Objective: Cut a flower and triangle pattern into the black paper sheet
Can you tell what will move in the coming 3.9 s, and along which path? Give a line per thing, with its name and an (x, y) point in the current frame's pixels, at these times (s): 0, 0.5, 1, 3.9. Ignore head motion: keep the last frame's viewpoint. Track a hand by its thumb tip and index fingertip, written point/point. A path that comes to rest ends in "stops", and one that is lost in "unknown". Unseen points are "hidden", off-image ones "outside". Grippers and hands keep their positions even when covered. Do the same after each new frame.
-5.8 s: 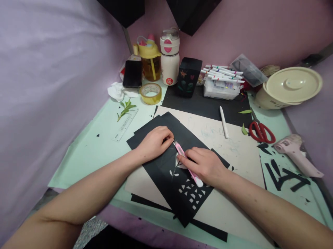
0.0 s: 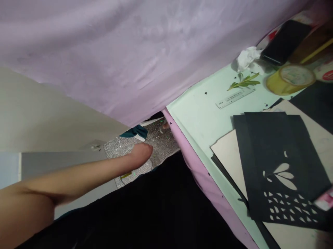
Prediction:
white cable: hidden hidden (164, 157) (175, 144)
left hand: (153, 156)/(152, 150) (169, 170)/(160, 171) (164, 157)/(156, 160) (174, 131)/(170, 135)

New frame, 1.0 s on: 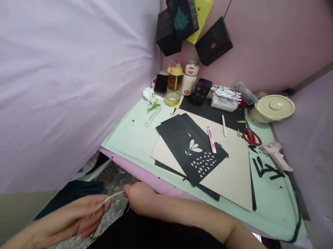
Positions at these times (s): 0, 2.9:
white cable: (114, 195) (115, 175)
left hand: (108, 195)/(103, 205) (113, 165)/(109, 170)
right hand: (130, 200)/(127, 195) (124, 189)/(118, 191)

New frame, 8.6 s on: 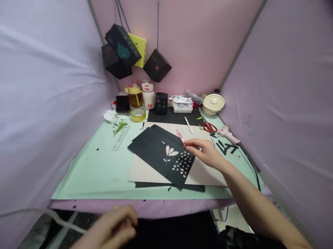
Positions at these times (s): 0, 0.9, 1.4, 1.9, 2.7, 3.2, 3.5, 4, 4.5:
pink craft knife: (181, 138) (186, 133) (199, 123) (197, 128) (192, 129) stops
black paper sheet with cutouts: (165, 154) (169, 153) (182, 145) (181, 147) stops
left hand: (129, 226)/(129, 221) (166, 138)/(168, 135) (179, 160)/(179, 143) (183, 158)/(184, 144) (183, 158)/(183, 147) stops
right hand: (187, 147)/(183, 146) (188, 138)/(185, 129) (197, 126)/(200, 121) (192, 128)/(190, 127) (186, 133)/(190, 134) (186, 135)/(189, 136) (186, 136)/(189, 136) (186, 135)/(190, 136) (187, 132)/(190, 133)

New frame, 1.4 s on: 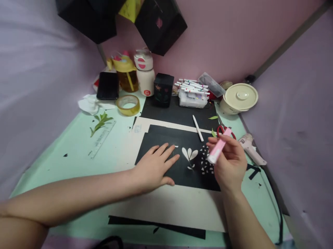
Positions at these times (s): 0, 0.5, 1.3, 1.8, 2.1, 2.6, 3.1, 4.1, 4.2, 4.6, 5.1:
pink craft knife: (220, 145) (212, 150) (202, 145) (203, 147) (203, 147) (205, 147) (206, 146) (201, 141) (200, 143) (201, 145) (197, 148)
left hand: (176, 183)/(179, 156) (182, 182)/(186, 158) (181, 181)/(184, 163) (181, 181)/(184, 163) (181, 181)/(184, 162) (181, 181)/(183, 162) (181, 178)/(182, 161) (180, 176)/(178, 168) (178, 174)/(179, 167) (179, 174)/(176, 162) (178, 168)/(176, 162)
right hand: (212, 146)/(219, 138) (203, 144)/(200, 139) (191, 146)/(197, 149) (191, 148)/(195, 151) (192, 149)/(196, 151) (191, 148)/(196, 150) (194, 144)/(198, 147) (188, 141)/(188, 142) (187, 142)/(188, 141) (188, 140)/(188, 139) (184, 142)/(186, 144)

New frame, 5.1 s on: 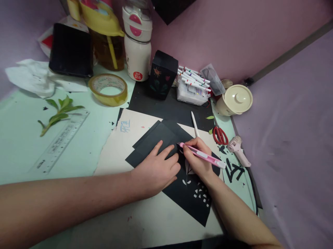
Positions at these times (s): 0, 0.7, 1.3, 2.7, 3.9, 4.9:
pink craft knife: (202, 156) (201, 156) (199, 163) (201, 164) (202, 169) (205, 167)
right hand: (184, 146)/(186, 149) (183, 147)/(184, 150) (182, 151)/(183, 153) (184, 155)/(184, 156) (186, 159)/(189, 167) (188, 159)/(189, 165)

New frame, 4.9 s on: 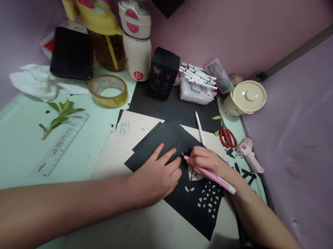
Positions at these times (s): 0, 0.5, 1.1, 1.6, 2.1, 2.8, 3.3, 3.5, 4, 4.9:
pink craft knife: (209, 174) (210, 174) (209, 164) (210, 155) (209, 138) (203, 143) (203, 143) (203, 143) (202, 141) (201, 139)
right hand: (190, 164)/(192, 171) (191, 164)/(191, 170) (188, 155)/(190, 155) (189, 150)/(190, 147) (192, 147)/(193, 142) (188, 150)/(187, 152) (187, 151)/(186, 151) (186, 150)/(185, 150) (186, 148)/(185, 147) (185, 145)/(185, 146)

